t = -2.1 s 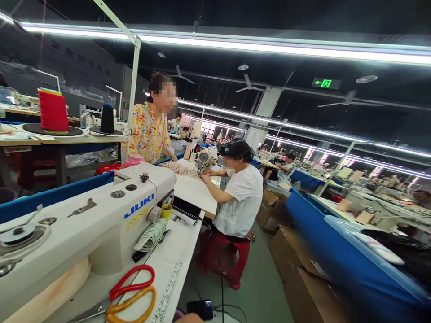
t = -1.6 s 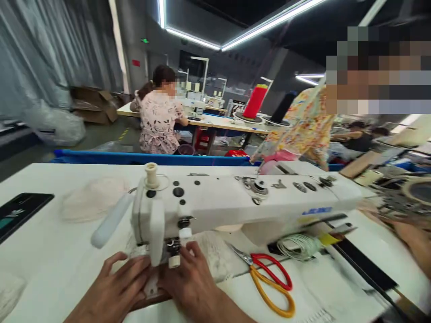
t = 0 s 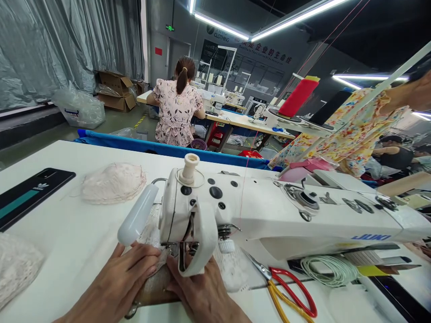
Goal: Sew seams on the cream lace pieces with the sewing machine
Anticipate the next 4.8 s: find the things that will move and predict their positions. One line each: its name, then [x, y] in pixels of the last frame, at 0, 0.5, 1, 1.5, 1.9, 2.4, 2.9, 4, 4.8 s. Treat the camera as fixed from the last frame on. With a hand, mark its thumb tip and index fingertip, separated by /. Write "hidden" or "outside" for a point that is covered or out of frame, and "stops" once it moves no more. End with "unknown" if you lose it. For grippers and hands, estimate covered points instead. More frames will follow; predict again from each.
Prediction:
left hand: [144, 262]/[159, 264] [160, 274]/[170, 259] [155, 266]/[167, 255] [159, 270]/[168, 257] [157, 278]/[158, 277] [153, 281]/[153, 286] [156, 282]/[165, 272] [152, 283]/[152, 287] [141, 276]/[155, 276]
right hand: [167, 281]/[169, 257] [163, 282]/[165, 255] [163, 280]/[168, 259] [169, 282]/[171, 260] [166, 285]/[170, 265] [169, 278]/[170, 265] [167, 282]/[168, 262] [167, 286]/[169, 267] [167, 283]/[168, 266]

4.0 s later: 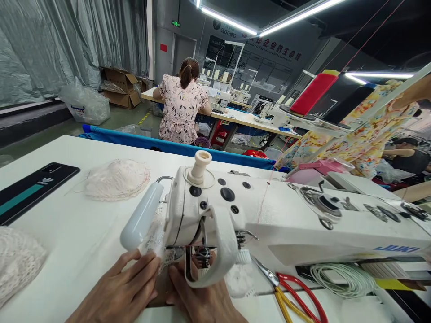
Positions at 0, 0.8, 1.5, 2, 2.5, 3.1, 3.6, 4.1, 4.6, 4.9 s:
cream lace piece: [158, 247] [158, 251] [159, 246] [161, 244] [163, 253] [154, 261] [162, 270] [161, 255] [162, 256] [162, 251]
left hand: [156, 285]/[155, 289] [145, 279]/[158, 278] [160, 290]/[166, 268] [161, 284]/[165, 272] [162, 264]/[168, 250] [164, 297]/[166, 291] [167, 264]/[165, 265] [175, 311]/[168, 288] [169, 297]/[172, 277] [175, 288]/[174, 273]
right hand: [172, 290]/[173, 269] [170, 286]/[172, 268] [175, 282]/[173, 269] [168, 285]/[171, 268] [163, 285]/[169, 264] [164, 311]/[167, 275] [176, 267]/[178, 251] [164, 316]/[179, 290] [173, 288]/[178, 296] [170, 308]/[175, 265]

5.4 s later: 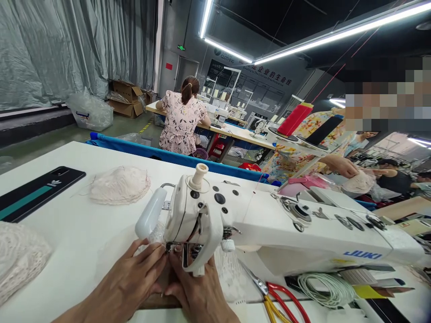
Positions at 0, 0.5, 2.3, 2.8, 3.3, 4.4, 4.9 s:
cream lace piece: [158, 242] [155, 250] hidden hidden outside [154, 308] [161, 291]
left hand: [170, 273]/[167, 269] [168, 291]/[165, 282] unknown
right hand: [166, 289]/[172, 253] [163, 308]/[169, 269] outside outside outside [172, 301]/[170, 285] outside/[170, 281]

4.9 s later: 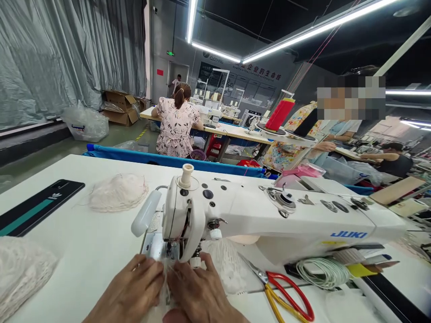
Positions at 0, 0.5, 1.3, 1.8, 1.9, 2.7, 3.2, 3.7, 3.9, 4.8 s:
cream lace piece: [164, 289] [163, 279] [159, 263] [160, 261] [160, 260] [158, 240] [156, 244] stops
right hand: [155, 321]/[172, 279] [165, 303]/[176, 273] [181, 286]/[176, 291] [177, 288]/[174, 293] [177, 288]/[176, 293] [165, 289]/[173, 258] [178, 283]/[190, 278] [177, 284]/[190, 282] [174, 287]/[186, 279] [169, 291]/[174, 262]

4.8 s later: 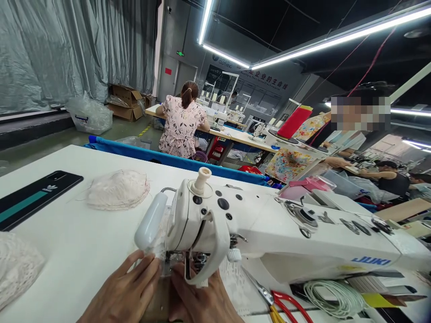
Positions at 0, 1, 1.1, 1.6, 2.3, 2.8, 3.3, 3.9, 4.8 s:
cream lace piece: [156, 251] [110, 293] outside hidden hidden outside [135, 294] [121, 279] [115, 280]
left hand: [150, 281]/[162, 273] outside outside unknown
right hand: [167, 309]/[173, 274] outside outside unknown

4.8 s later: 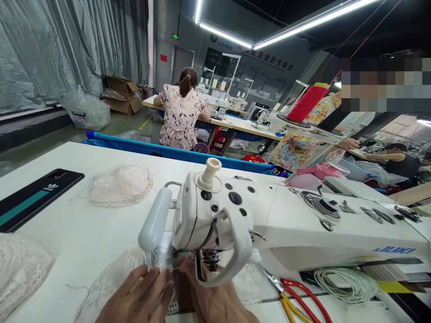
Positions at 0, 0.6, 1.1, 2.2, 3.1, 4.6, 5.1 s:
cream lace piece: [125, 276] [123, 275] [123, 275] [123, 261] [135, 244] [144, 228] hidden
left hand: [161, 296]/[173, 288] [164, 280]/[171, 271] [165, 281]/[171, 265] [167, 269]/[172, 260] [162, 264]/[171, 260] [164, 256]/[169, 249] unknown
right hand: [194, 283]/[183, 263] [184, 293]/[180, 295] [185, 292]/[183, 298] [185, 284]/[177, 287] [184, 282]/[177, 275] [186, 279]/[179, 270] [195, 262]/[207, 254]

